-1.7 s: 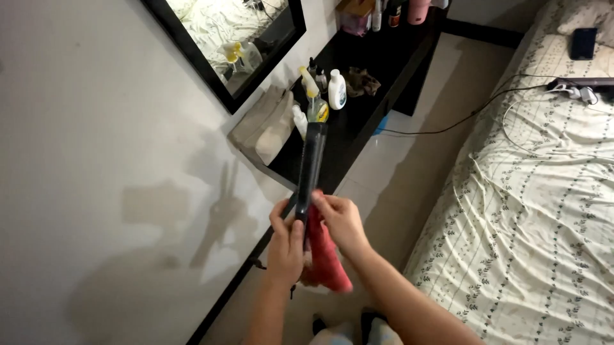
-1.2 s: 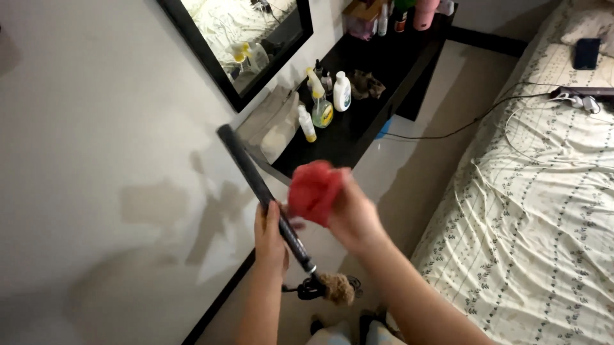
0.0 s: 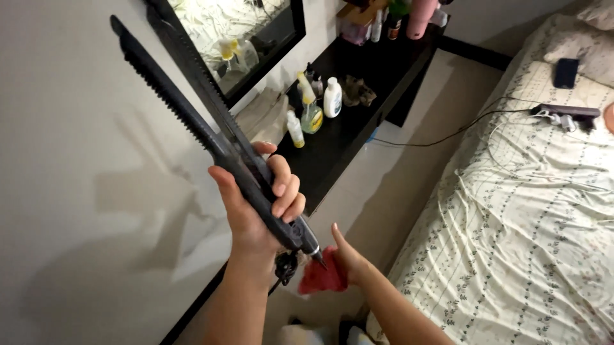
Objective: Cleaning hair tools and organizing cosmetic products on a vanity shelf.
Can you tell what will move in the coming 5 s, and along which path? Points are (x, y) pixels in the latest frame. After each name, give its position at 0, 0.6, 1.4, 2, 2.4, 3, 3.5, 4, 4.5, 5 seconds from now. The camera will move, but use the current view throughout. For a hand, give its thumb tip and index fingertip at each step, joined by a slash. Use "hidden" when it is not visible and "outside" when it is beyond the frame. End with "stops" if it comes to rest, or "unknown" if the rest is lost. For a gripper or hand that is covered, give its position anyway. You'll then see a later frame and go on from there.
black hair straightener with bundled cord: (228, 149) (333, 157) (346, 163) (341, 162) (347, 163) (344, 158) (349, 160) (327, 170) (341, 185) (297, 170)
red cloth: (322, 273) (361, 187) (356, 172) (363, 182) (369, 167) (372, 103) (376, 97) (376, 124) (374, 180) (385, 181)
left hand: (206, 171)/(270, 148) (338, 168)/(330, 166) (331, 168)/(326, 157) (329, 168)/(337, 148) (339, 173)/(340, 148) (342, 175)/(346, 144) (348, 176)/(350, 158) (330, 177)/(340, 157) (336, 203)/(327, 175) (290, 177)/(286, 153)
right hand: (338, 222)/(311, 249) (348, 180)/(345, 176) (345, 169)/(351, 174) (363, 170)/(377, 176) (368, 155)/(378, 156) (375, 98)/(378, 95) (381, 83)/(380, 81) (383, 124)/(384, 118) (380, 173)/(382, 169) (390, 168)/(391, 166)

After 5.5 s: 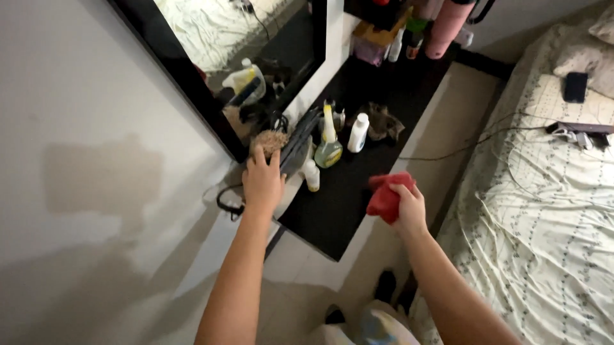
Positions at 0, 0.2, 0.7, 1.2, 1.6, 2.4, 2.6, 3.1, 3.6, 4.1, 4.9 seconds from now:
black hair straightener with bundled cord: (288, 158) (292, 158) (297, 163) (295, 168) (294, 170) (281, 168) stops
red cloth: (388, 196) (373, 188) (359, 194) (360, 196) (353, 200) (360, 151) (339, 176) hidden hidden hidden (343, 171)
small white spray bottle: (395, 46) (395, 46) (395, 46) (395, 46) (395, 46) (395, 46) (395, 46) (395, 46) (407, 38) (407, 58) (387, 138)
tissue box with wooden lid: (372, 43) (372, 43) (372, 43) (372, 43) (372, 43) (372, 43) (372, 43) (372, 43) (391, 49) (393, 45) (381, 68)
left hand: (283, 175)/(275, 150) (287, 177)/(279, 151) (297, 181)/(273, 147) (297, 185)/(274, 145) (296, 186)/(276, 145) (356, 139)/(357, 133) (374, 141)/(377, 135) (398, 68)/(393, 45) (386, 66)/(385, 51) (390, 66)/(385, 48) (384, 176)/(386, 158)
right hand: (394, 184)/(396, 178) (378, 179)/(380, 171) (359, 186)/(360, 178) (362, 187)/(363, 183) (343, 193)/(349, 189) (345, 176)/(342, 176) (350, 178)/(346, 173) (412, 75)/(419, 67) (399, 47)/(408, 31) (400, 67)/(403, 56) (383, 138)/(388, 131)

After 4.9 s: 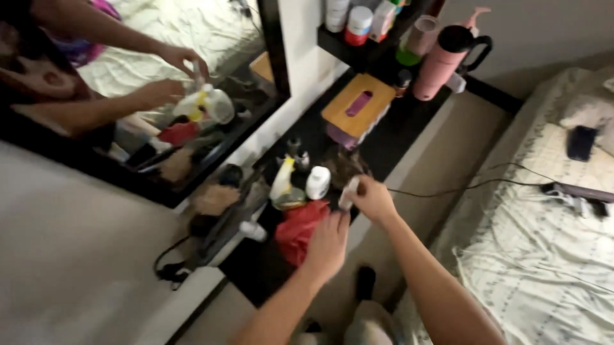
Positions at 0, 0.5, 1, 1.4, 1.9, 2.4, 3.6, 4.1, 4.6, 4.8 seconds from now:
small white spray bottle: (348, 194) (255, 256) (248, 261) (242, 263) stops
tissue box with wooden lid: (357, 109) (357, 109) (357, 109) (357, 109) (361, 113) (356, 122) (313, 269) (319, 283) (313, 278) (310, 275)
dark brown cloth: (347, 163) (347, 163) (347, 163) (347, 163) (347, 163) (347, 163) (347, 163) (347, 163) (371, 164) (426, 216)
left hand: (341, 235)/(345, 215) (275, 263)/(260, 250) (267, 259)/(255, 247) (296, 305)/(284, 307) (370, 137)/(344, 120) (332, 117)/(322, 126) (291, 294)/(304, 289) (283, 300)/(280, 287) unknown
right hand: (347, 189)/(355, 181) (259, 263)/(262, 244) (257, 259)/(257, 250) (338, 184)/(335, 182) (371, 143)/(382, 139) (355, 128)/(363, 128) (378, 243)/(364, 246) (349, 193)/(343, 182) (400, 163)/(407, 158) (473, 208)/(481, 167)

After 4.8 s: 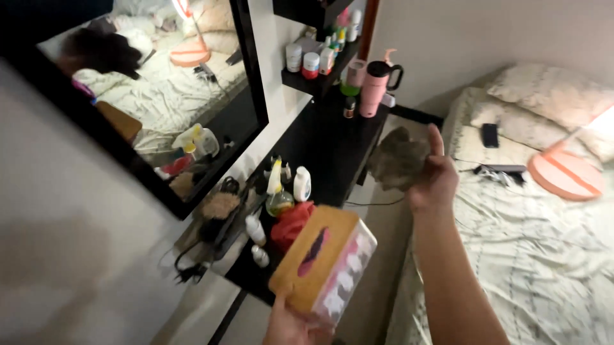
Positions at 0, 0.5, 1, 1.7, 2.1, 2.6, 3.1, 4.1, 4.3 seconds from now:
tissue box with wooden lid: (323, 264) (253, 339) outside outside outside outside outside outside outside
dark brown cloth: (399, 159) outside outside outside outside outside outside outside outside
left hand: (289, 290)/(312, 280) outside outside outside outside outside outside outside outside
right hand: (429, 157)/(427, 131) outside outside (351, 326)/(347, 295) outside/(280, 328) outside outside (355, 315)/(352, 294) outside/(304, 336)

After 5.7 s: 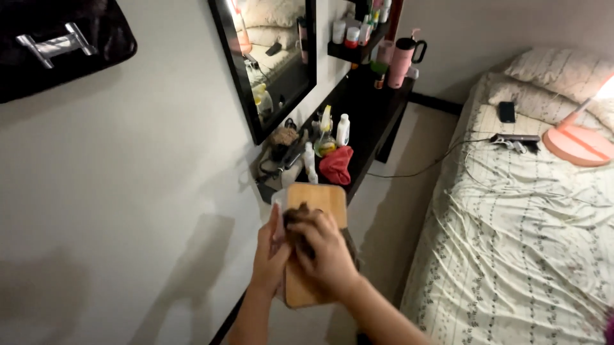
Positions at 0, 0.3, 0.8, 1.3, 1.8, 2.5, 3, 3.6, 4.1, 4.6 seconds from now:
tissue box with wooden lid: (313, 244) (316, 258) (309, 243) (316, 233) (291, 209) (287, 187) (298, 209) (288, 188) (293, 207) (326, 230)
dark brown cloth: (312, 235) (316, 203) (322, 199) (343, 197) (345, 243) (311, 203) (322, 231) (345, 229) (348, 225) (351, 203)
left hand: (293, 242)/(278, 206) (298, 257)/(283, 219) (294, 247)/(273, 205) (297, 231)/(274, 197) (281, 218)/(243, 196) (276, 219)/(252, 199) (275, 210)/(280, 214) (265, 200)/(241, 193) (264, 224)/(246, 216) (312, 229)/(290, 212)
right hand: (300, 238)/(297, 217) (312, 220)/(305, 205) (319, 204)/(316, 187) (335, 201)/(331, 181) (355, 227)/(349, 216) (282, 229)/(272, 210) (284, 256)/(283, 218) (356, 228)/(354, 211) (351, 238)/(344, 213) (345, 214)/(350, 184)

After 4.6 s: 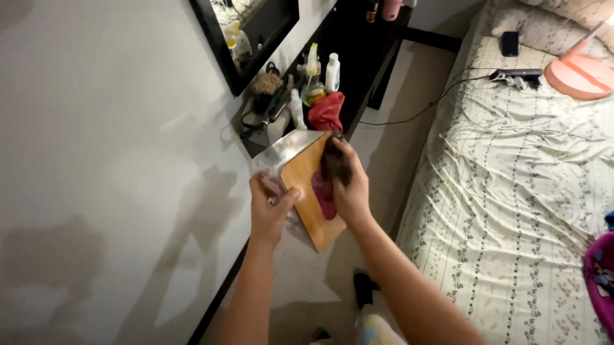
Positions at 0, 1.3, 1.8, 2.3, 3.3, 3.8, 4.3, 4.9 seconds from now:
tissue box with wooden lid: (309, 190) (384, 113) (361, 112) (364, 78) hidden hidden (340, 64) (332, 47)
dark brown cloth: (336, 161) (406, 58) (385, 54) (369, 46) (353, 56) (350, 42) (374, 58) (371, 61)
left hand: (293, 190)/(269, 172) (358, 99)/(360, 109) (334, 104)/(334, 109) (339, 74)/(345, 79) unknown
right hand: (330, 173)/(335, 140) (408, 54)/(407, 39) (359, 69)/(357, 56) (357, 59)/(352, 51) (335, 61)/(334, 62) (326, 54)/(320, 54) (368, 74)/(358, 72) (367, 39)/(366, 37)

